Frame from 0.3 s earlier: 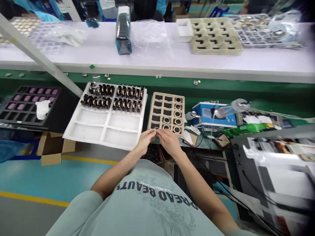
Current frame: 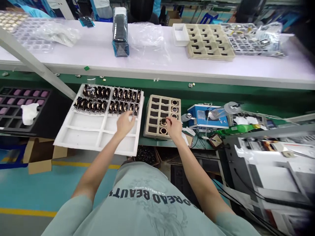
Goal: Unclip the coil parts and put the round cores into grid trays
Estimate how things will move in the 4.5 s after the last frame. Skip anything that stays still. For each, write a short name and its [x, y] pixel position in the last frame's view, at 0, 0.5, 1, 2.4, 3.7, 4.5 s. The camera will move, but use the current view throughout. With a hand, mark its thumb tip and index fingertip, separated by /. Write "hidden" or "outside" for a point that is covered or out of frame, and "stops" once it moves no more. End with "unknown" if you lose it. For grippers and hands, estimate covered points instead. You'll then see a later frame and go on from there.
round gold-rimmed core: [164, 121] [165, 116] [164, 114] [166, 112] stops
bunch of black binder clips on cores: [134, 109] [134, 107] [131, 111] [170, 143] [169, 152] [172, 154]
left hand: [136, 119]/[136, 115] [140, 109]/[135, 110] [133, 112]/[131, 116] [177, 145]/[170, 138] [171, 158]/[170, 144] [165, 165]/[164, 151]
right hand: [167, 120]/[164, 118] [167, 116]/[164, 115] [165, 117]/[163, 117] [171, 154]/[172, 153] [179, 147]/[174, 146] [173, 149]/[168, 149]

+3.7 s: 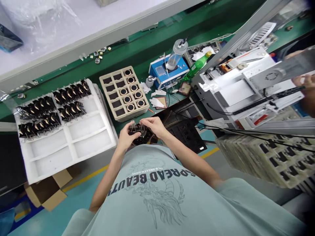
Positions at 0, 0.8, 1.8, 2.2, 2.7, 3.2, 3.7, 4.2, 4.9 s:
round gold-rimmed core: hidden [142, 143] [175, 119] [167, 118] [121, 83] [119, 91] [119, 86] stops
round gold-rimmed core: hidden [133, 140] [156, 122] [153, 122] [127, 134] [122, 129] [110, 118] [118, 81] [116, 84]
left hand: [141, 134]/[136, 122] [141, 143]/[136, 130] [154, 118]/[155, 118] [152, 119]/[152, 120] [127, 128]/[128, 131] [119, 127]/[121, 127] [108, 118]/[106, 117] [107, 116]/[105, 114] [80, 114]/[76, 114]
right hand: [141, 121]/[140, 122] [139, 126]/[138, 127] [170, 121]/[173, 116] [167, 118]/[167, 114] [121, 84]/[119, 83] [120, 93]/[119, 92] [111, 106]/[108, 101] [116, 80]/[114, 79] [115, 84]/[116, 84]

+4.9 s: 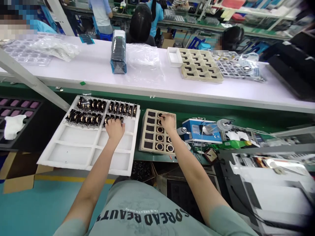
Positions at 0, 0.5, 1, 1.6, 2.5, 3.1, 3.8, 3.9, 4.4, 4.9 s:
round gold-rimmed core: hidden hidden hidden hidden hidden hidden [171, 190] [171, 192] [162, 188] [180, 180]
round gold-rimmed core: hidden hidden hidden hidden hidden hidden hidden hidden [153, 179] [169, 178]
bunch of black binder clips on cores: [119, 120] [128, 127] [160, 153] [163, 160] [158, 160] [169, 176] [168, 178] [166, 179] [175, 172] hidden
left hand: [124, 124]/[120, 122] [131, 126]/[128, 128] [162, 159]/[158, 152] [170, 163]/[163, 157] [165, 169]/[158, 157] [173, 186]/[170, 168] [170, 190]/[168, 170] [170, 193]/[169, 172] [162, 188]/[158, 169] [174, 178]/[175, 176]
right hand: [162, 117]/[161, 116] [149, 150]/[146, 147] [165, 157]/[163, 157] [168, 177]/[168, 173] [168, 170]/[163, 165] [182, 176]/[175, 175] [178, 180]/[174, 167] [175, 180]/[169, 173] [176, 171]/[172, 168] [179, 187]/[179, 173]

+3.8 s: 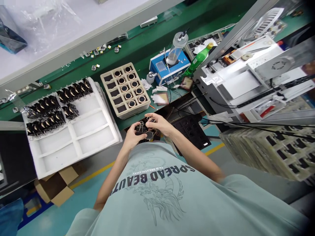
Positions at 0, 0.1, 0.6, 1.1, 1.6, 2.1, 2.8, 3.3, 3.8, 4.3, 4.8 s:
round gold-rimmed core: [149, 135] [150, 136] [144, 139] [155, 124] [180, 113] [177, 111] [121, 111] [119, 113] [119, 111] stops
round gold-rimmed core: hidden hidden [134, 138] [147, 129] [160, 119] [158, 117] [128, 134] [121, 131] [123, 111] [121, 106] [118, 105]
bunch of black binder clips on cores: [143, 128] [142, 130] [147, 121] hidden hidden hidden hidden hidden hidden hidden hidden
bunch of black binder clips on cores: [70, 111] [70, 111] [70, 111] [70, 111] [70, 111] [70, 111] [70, 111] [70, 111] [70, 111] [71, 116] [91, 123]
left hand: [147, 136]/[141, 123] [148, 137]/[143, 124] [142, 138]/[136, 128] [152, 126]/[152, 123] [160, 112]/[162, 112] [161, 111]/[161, 112] [130, 134]/[127, 131] [117, 131]/[116, 127] [101, 121]/[94, 117] [74, 116]/[72, 118] [89, 123]/[93, 122]
right hand: [145, 124]/[143, 117] [142, 126]/[140, 124] [144, 119]/[144, 119] [155, 129]/[153, 119] [175, 114]/[178, 110] [179, 110]/[178, 107] [119, 112]/[118, 112] [119, 114]/[117, 115] [117, 110]/[117, 110] [117, 108]/[117, 108] [114, 109]/[115, 110]

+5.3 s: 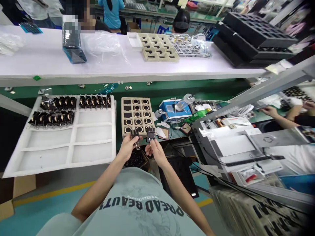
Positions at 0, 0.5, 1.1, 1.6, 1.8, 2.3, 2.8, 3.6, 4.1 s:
round gold-rimmed core: hidden hidden hidden hidden [151, 163] [149, 169] [157, 155] [178, 156] [136, 118]
round gold-rimmed core: hidden hidden hidden hidden hidden [143, 163] [149, 158] [161, 150] [141, 153]
bunch of black binder clips on cores: [143, 134] [146, 138] [140, 141] [145, 155] [146, 155] [150, 157] hidden hidden hidden
left hand: [141, 137]/[139, 134] [152, 138]/[146, 135] [147, 142]/[141, 139] [147, 161]/[145, 149] [148, 164]/[147, 150] [147, 170]/[146, 155] [153, 157]/[153, 154] [160, 144]/[161, 146] [144, 156]/[143, 151]
right hand: [151, 140]/[149, 146] [150, 152]/[150, 150] [140, 162]/[142, 162] [152, 150]/[148, 150] [154, 152]/[150, 147] [151, 153]/[148, 153] [153, 162]/[154, 151] [179, 154]/[177, 153] [140, 118]/[137, 117]

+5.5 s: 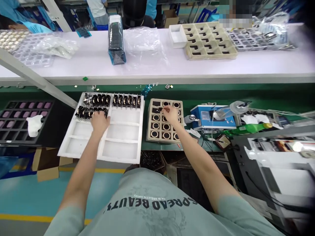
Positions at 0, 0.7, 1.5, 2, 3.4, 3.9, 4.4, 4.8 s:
round gold-rimmed core: hidden hidden hidden hidden [183, 167] [178, 174] [170, 165] [203, 165]
round gold-rimmed core: hidden hidden hidden hidden hidden hidden [161, 161] [185, 163]
bunch of black binder clips on cores: [102, 113] [107, 124] [163, 141] [179, 149] [182, 163] [179, 167] hidden hidden
left hand: [113, 118]/[109, 115] [107, 122]/[106, 124] [159, 145]/[159, 143] [183, 151]/[176, 142] [180, 169]/[180, 154] [176, 175]/[180, 159] [170, 167]/[167, 159] [189, 158]/[191, 161]
right hand: [163, 110]/[162, 109] [156, 115]/[154, 114] [167, 149]/[165, 151] [181, 160]/[181, 161] [196, 159]/[188, 154] [183, 161]/[179, 161] [175, 173]/[173, 153] [199, 167]/[203, 162]

